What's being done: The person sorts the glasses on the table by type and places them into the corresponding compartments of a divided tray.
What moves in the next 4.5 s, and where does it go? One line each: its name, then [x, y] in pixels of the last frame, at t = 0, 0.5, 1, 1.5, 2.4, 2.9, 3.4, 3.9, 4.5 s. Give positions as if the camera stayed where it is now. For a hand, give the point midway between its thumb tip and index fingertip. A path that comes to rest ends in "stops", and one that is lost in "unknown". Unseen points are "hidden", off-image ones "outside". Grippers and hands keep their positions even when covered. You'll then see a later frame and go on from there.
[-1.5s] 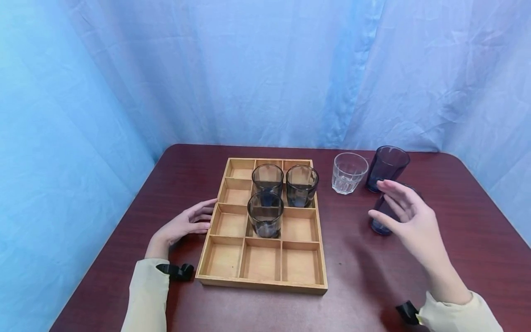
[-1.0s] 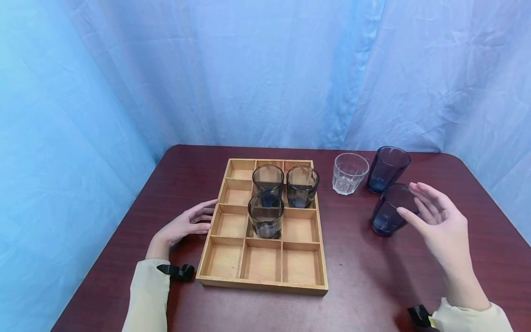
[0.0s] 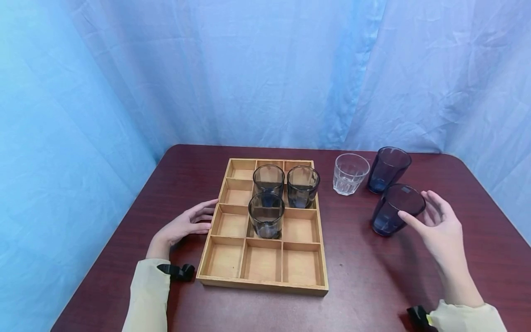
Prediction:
dark tinted glass: [397, 209] [397, 209] [397, 210] [393, 211] [361, 204] [342, 200] [324, 203] [317, 206] [312, 212]
right hand: [417, 200] [412, 201] [410, 200] [406, 201] [373, 196] [353, 193] [336, 197] [328, 201] [322, 203]

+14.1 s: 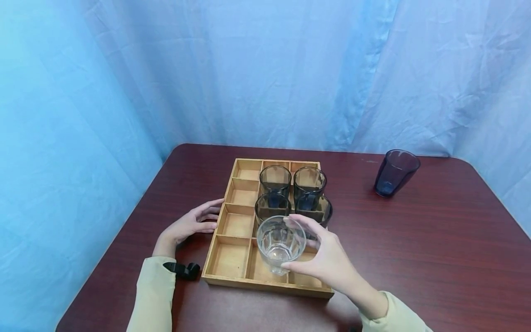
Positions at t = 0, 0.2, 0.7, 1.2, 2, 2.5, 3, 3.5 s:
clear faceted glass: [281, 244] [277, 246] [273, 247] [272, 251] [270, 254] stops
right hand: [289, 238] [285, 240] [282, 242] [279, 247] [277, 249] [276, 252] [279, 250] [302, 224]

